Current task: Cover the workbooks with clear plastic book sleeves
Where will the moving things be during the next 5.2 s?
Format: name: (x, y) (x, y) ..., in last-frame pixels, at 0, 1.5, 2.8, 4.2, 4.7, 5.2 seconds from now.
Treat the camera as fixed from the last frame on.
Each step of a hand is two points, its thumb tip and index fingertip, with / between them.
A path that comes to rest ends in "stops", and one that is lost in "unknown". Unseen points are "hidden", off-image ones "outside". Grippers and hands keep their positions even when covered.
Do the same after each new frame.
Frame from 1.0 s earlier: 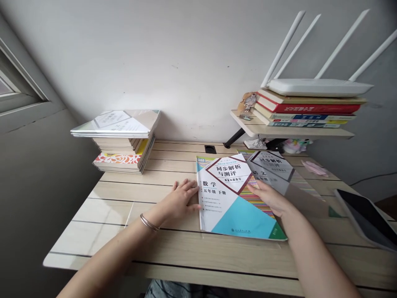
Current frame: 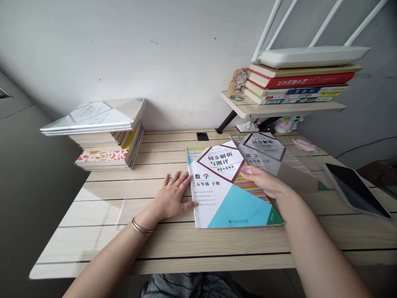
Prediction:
blue and white math workbook: (230, 186) (226, 187) (227, 184) hidden hidden (204, 215)
clear plastic book sleeve: (163, 188) (160, 189) (159, 189) (183, 162) stops

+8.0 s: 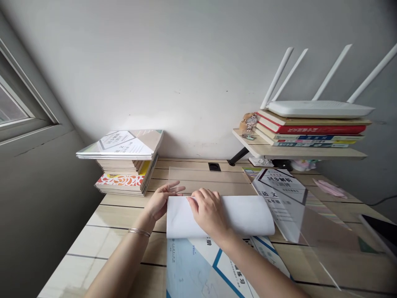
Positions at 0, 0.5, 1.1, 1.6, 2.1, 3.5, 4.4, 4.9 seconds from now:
blue and white math workbook: (222, 247) (222, 246) (222, 248) (223, 248) (223, 243) (224, 239) (224, 237) (215, 237)
clear plastic book sleeve: (208, 182) (197, 181) (203, 182) (202, 181) (201, 177) (204, 175) (206, 177) (205, 179)
left hand: (177, 194)/(178, 183) (174, 193)/(175, 182) (181, 201)/(178, 185) (178, 200)/(174, 183) (178, 200)/(174, 184) (176, 195)/(172, 201) (176, 194)/(171, 200) (173, 192)/(167, 198)
right hand: (190, 197)/(194, 202) (195, 194)/(198, 201) (192, 195)/(196, 197) (255, 193)/(254, 196) (246, 186)/(249, 191) (257, 190)/(259, 194) (226, 295)/(209, 262) outside/(177, 280)

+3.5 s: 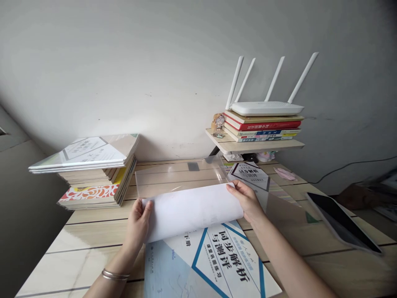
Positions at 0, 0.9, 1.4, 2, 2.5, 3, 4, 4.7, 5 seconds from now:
left hand: (152, 201)/(149, 209) (152, 200)/(148, 207) (150, 199)/(145, 206) (146, 199)/(143, 204) (150, 200)/(144, 203) (142, 197)/(142, 207) (142, 197)/(143, 205) (141, 198)/(141, 206) (142, 197)/(143, 197)
right hand: (227, 185)/(230, 189) (200, 296)/(183, 267) outside/(155, 294) (216, 191)/(221, 187) (217, 189)/(221, 188) (220, 189)/(227, 186) (222, 189)/(222, 190) (224, 189)/(229, 196) (222, 190)/(229, 196)

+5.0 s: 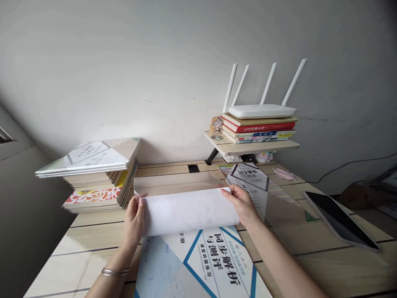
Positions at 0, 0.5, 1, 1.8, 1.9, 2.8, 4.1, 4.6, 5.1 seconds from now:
clear plastic book sleeve: (177, 184) (180, 182) (179, 182) (181, 183) (181, 183) (180, 183) (179, 186) (187, 188) (190, 189)
left hand: (144, 198)/(145, 198) (146, 200)/(144, 197) (147, 202)/(141, 191) (151, 203)/(142, 189) (150, 204)/(142, 189) (151, 203)/(143, 192) (148, 207)/(132, 183) (178, 179)/(180, 171) (222, 186)/(216, 177)
right hand: (221, 190)/(228, 196) (225, 190)/(234, 194) (225, 188)/(231, 185) (228, 195)/(232, 200) (228, 195)/(232, 200) (227, 193)/(234, 194) (226, 197)/(232, 190) stops

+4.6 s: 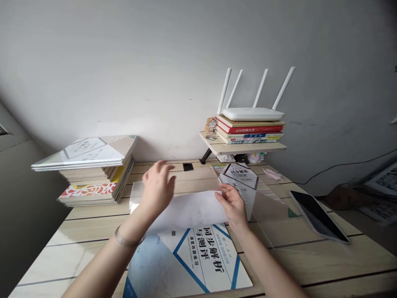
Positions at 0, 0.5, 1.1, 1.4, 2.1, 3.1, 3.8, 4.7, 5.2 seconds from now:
clear plastic book sleeve: (180, 185) (183, 186) (186, 192) (185, 188) (188, 184) (185, 184) (185, 185) (178, 178) (176, 181)
left hand: (171, 175)/(174, 168) (213, 183)/(208, 174) (210, 199)/(210, 187) (204, 192)/(208, 182) unknown
right hand: (216, 193)/(220, 186) (215, 192)/(221, 185) (216, 193)/(225, 192) (220, 193)/(223, 201) (217, 194)/(216, 197) (216, 194)/(217, 200) (215, 196)/(216, 202) (217, 195)/(218, 198) (221, 193)/(226, 193)

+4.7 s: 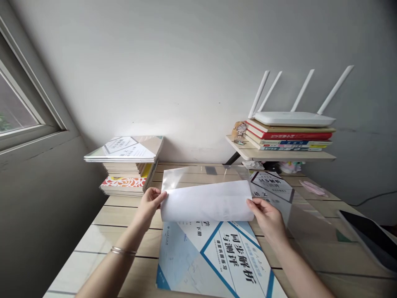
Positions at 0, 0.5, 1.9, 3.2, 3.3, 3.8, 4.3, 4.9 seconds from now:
left hand: (168, 190)/(160, 193) (167, 202)/(161, 202) (167, 199)/(167, 203) (167, 200)/(163, 196) (167, 201)/(165, 193) (170, 201)/(173, 185) (168, 206)/(173, 190) (168, 201)/(170, 184)
right hand: (247, 201)/(247, 204) (253, 199)/(257, 199) (171, 167)/(173, 170) (168, 219)/(164, 216) (168, 220)/(164, 218) (162, 216)/(161, 216) (163, 213)/(162, 212) (247, 204)/(251, 203)

